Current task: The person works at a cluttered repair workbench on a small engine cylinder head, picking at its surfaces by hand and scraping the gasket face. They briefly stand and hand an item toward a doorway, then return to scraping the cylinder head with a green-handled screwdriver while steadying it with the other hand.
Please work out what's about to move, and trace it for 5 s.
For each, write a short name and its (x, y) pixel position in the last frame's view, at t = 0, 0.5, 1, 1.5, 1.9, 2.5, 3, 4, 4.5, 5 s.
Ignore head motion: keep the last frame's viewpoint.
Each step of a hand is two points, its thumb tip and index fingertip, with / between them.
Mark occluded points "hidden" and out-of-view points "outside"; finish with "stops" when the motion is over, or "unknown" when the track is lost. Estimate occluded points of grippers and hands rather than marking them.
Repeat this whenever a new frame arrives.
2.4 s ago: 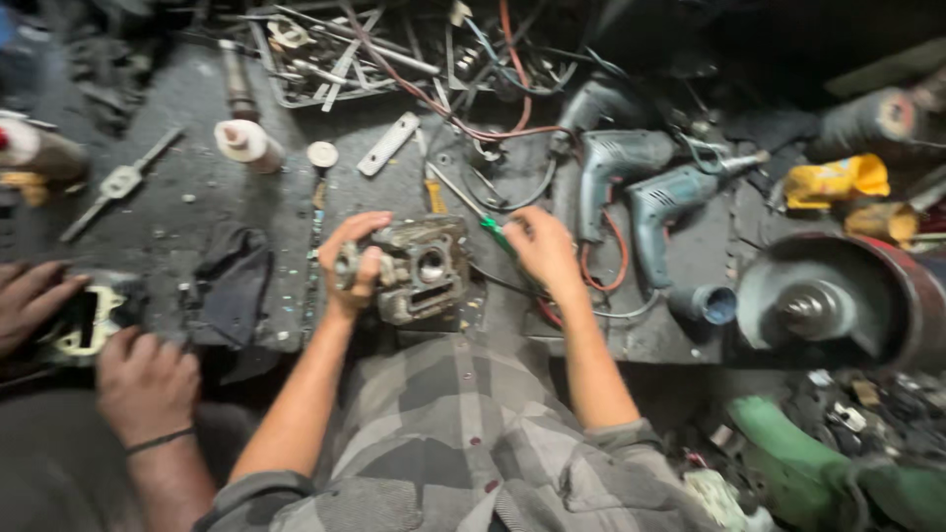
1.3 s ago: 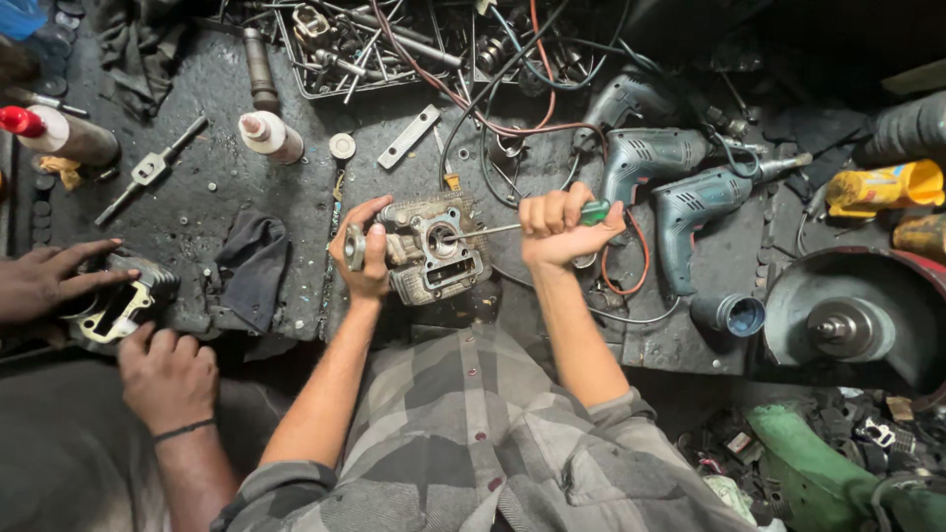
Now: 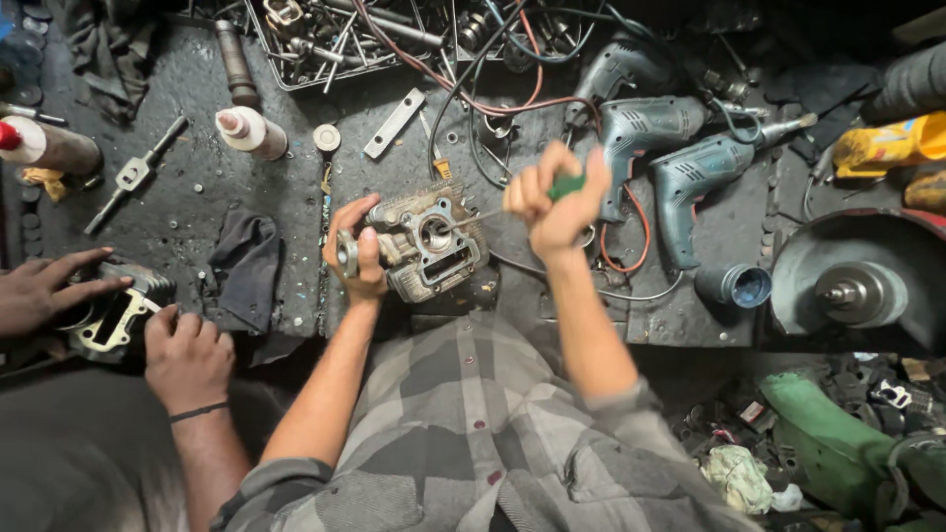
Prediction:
finned metal engine cylinder head: (423, 245) (421, 256) (431, 257) (440, 282) (441, 286) (426, 293) (447, 292) (453, 294) (448, 293) (446, 299)
green-handled screwdriver: (520, 204) (503, 257) (518, 277) (561, 282) (585, 278) (567, 287) (525, 300) (519, 321) (527, 317) (529, 311)
left hand: (371, 234)/(372, 203) (379, 247)/(378, 213) (387, 258)/(376, 220) (405, 326)/(399, 263) (442, 322)/(388, 258) (423, 319)/(365, 277) (429, 309)/(383, 285) (440, 334)/(409, 309) (439, 335)/(410, 310) (447, 328)/(414, 293)
right hand: (603, 159)/(542, 200) (590, 241)/(547, 260) (586, 300)/(538, 297) (628, 268)/(590, 267) (621, 251)/(599, 260) (647, 290)/(611, 274) (576, 332)/(550, 322) (582, 369)/(566, 362) (591, 355)/(575, 353) (588, 345)/(578, 341)

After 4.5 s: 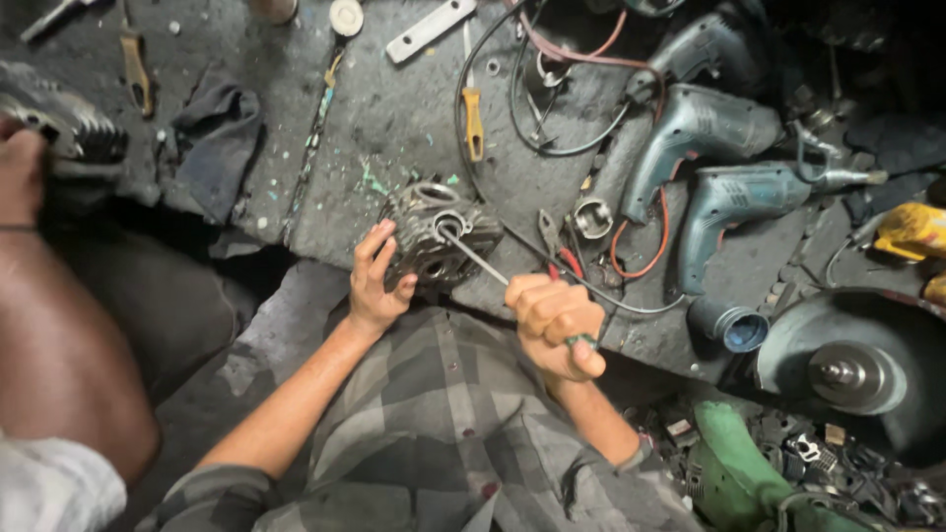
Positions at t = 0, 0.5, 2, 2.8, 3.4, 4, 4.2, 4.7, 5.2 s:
green-handled screwdriver: (517, 291) (522, 286) (498, 296) (497, 295) (498, 292) (500, 295) (502, 289) (508, 298) (499, 300)
left hand: (416, 278)/(392, 241) (426, 274)/(401, 225) (516, 341)/(510, 319) (523, 333)/(524, 318) (513, 325)/(524, 313) (523, 337)/(517, 317) (527, 329)/(525, 313) (527, 329)/(534, 322) (509, 337)/(517, 326)
right hand: (574, 355)/(556, 344) (576, 344)/(563, 333) (526, 338)/(525, 331) (543, 329)/(542, 329) (525, 360)/(556, 292) (544, 328)/(552, 309) (542, 329)/(542, 317) (672, 531)/(716, 481) (563, 320)/(557, 286)

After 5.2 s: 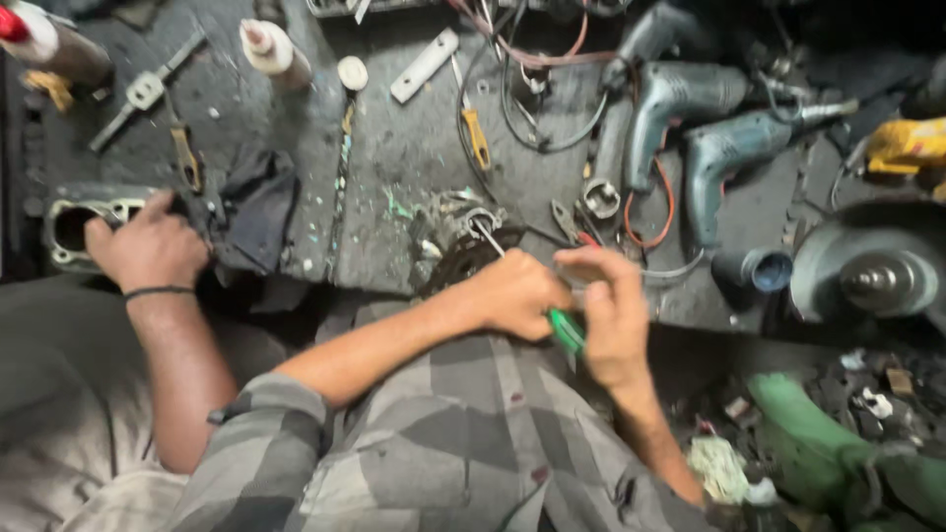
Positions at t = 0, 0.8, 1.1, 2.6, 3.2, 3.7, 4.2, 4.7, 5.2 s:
green-handled screwdriver: (532, 290) (536, 286) (538, 282) (542, 285) (520, 282) (517, 272) (585, 149) (582, 180) (668, 234)
left hand: (549, 321)/(554, 310) (558, 315)/(554, 302) (563, 309)/(561, 296) (558, 307)/(553, 297) (533, 318)/(535, 306) (502, 265)/(508, 248) (427, 188)/(428, 176) (488, 242)/(481, 204) (487, 220)/(470, 184)
right hand: (596, 285)/(583, 257) (592, 299)/(597, 272) (584, 296)/(588, 272) (711, 339)/(714, 298) (564, 290)/(564, 265) (521, 291)/(522, 270) (597, 152)/(600, 119) (598, 212)/(608, 183) (664, 212)/(670, 206)

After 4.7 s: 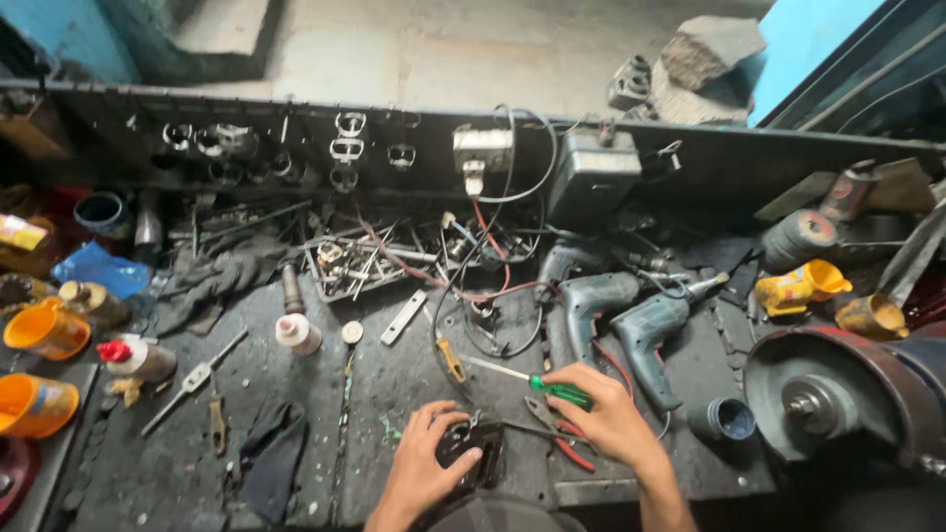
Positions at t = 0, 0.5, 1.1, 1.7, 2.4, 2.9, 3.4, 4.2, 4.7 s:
finned metal engine cylinder head: (467, 449) (462, 445) (455, 457) (453, 453) (462, 446) (464, 451) (460, 448) (465, 463) (462, 477)
green-handled screwdriver: (529, 380) (614, 408) (578, 443) (508, 413) (559, 433) (507, 362) (491, 435) (509, 420) (509, 490)
left hand: (473, 450)/(460, 417) (470, 430)/(450, 402) (470, 392)/(456, 370) (457, 362)/(454, 356) (467, 426)/(430, 388) (466, 441)/(427, 397) (470, 437)/(430, 396) (467, 464)/(436, 412) (462, 491)/(431, 440)
right hand: (550, 402)/(549, 377) (604, 390)/(606, 385) (659, 473)/(606, 474) (569, 395)/(532, 417) (639, 410)/(593, 432) (554, 313)/(525, 348) (526, 467)/(498, 465) (575, 412)/(531, 443) outside

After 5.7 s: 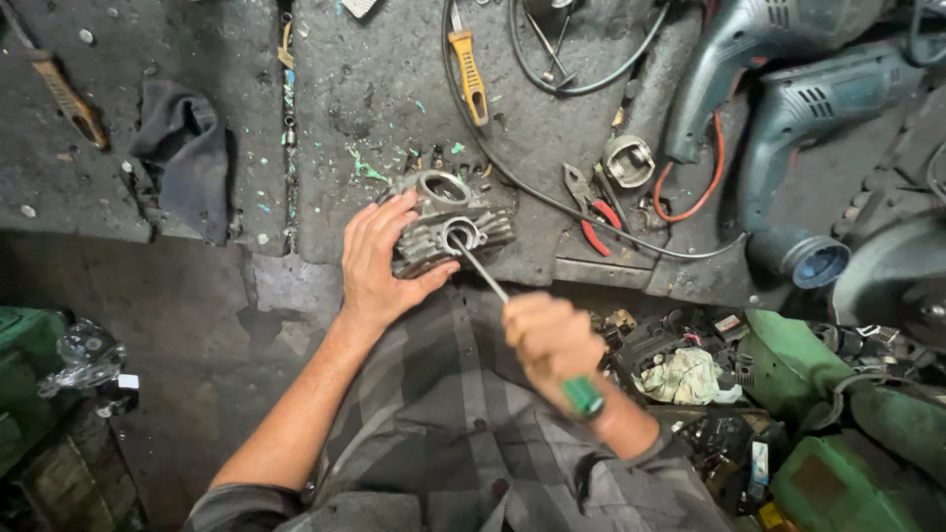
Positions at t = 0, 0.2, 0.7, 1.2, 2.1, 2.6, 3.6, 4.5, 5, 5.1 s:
green-handled screwdriver: (520, 318) (526, 304) (532, 304) (535, 298) (494, 341) (506, 335) (502, 322) (540, 297) (537, 302) (536, 277)
left hand: (455, 266)/(411, 214) (453, 260)/(408, 210) (447, 245)/(402, 199) (448, 244)/(399, 196) (450, 242)/(400, 192) (452, 239)/(406, 191) (442, 240)/(400, 194) (439, 247)/(397, 205) (432, 238)/(389, 198) (433, 236)/(390, 197)
right hand: (617, 421)/(548, 370) (620, 390)/(562, 340) (626, 373)/(570, 326) (551, 365)/(559, 330) (522, 453)/(493, 376) (565, 440)/(537, 369) (551, 428)/(541, 380) (655, 337)/(592, 325) (639, 330)/(584, 315) (645, 271)/(585, 282)

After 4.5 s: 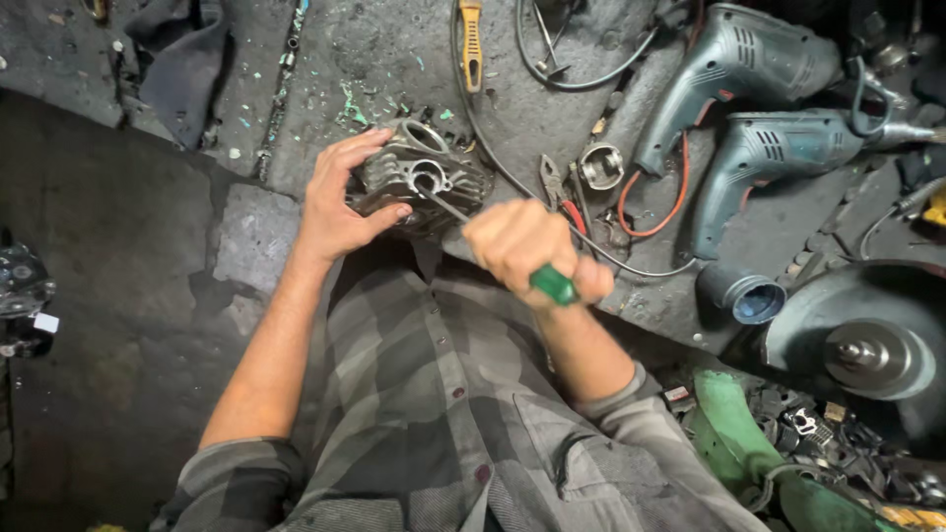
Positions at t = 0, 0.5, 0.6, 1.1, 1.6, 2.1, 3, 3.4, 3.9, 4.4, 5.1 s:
finned metal engine cylinder head: (420, 180) (415, 176) (415, 175) (416, 174) (428, 176) (429, 184) (426, 188) (428, 183) (426, 178) (416, 175) (383, 104)
green-handled screwdriver: (488, 236) (484, 242) (488, 218) (464, 260) (413, 273) (398, 267) (411, 264) (449, 254) (520, 285) (567, 259) (548, 226)
left hand: (409, 207)/(377, 150) (405, 198)/(372, 143) (406, 196)/(373, 142) (406, 191)/(376, 136) (421, 206)/(389, 146) (428, 221)/(398, 164) (429, 226)/(398, 167) (425, 214)/(393, 152) (411, 194)/(377, 127) (400, 187)/(393, 96) (393, 131)/(318, 37)
right hand: (584, 279)/(534, 286) (571, 273)/(528, 278) (586, 218)/(535, 246) (511, 313)/(493, 301) (389, 335)/(426, 324) (346, 337)/(397, 345) (410, 326)/(417, 341) (482, 293)/(477, 332) (592, 251)/(534, 302) (631, 225)/(581, 276) (608, 179)/(565, 238)

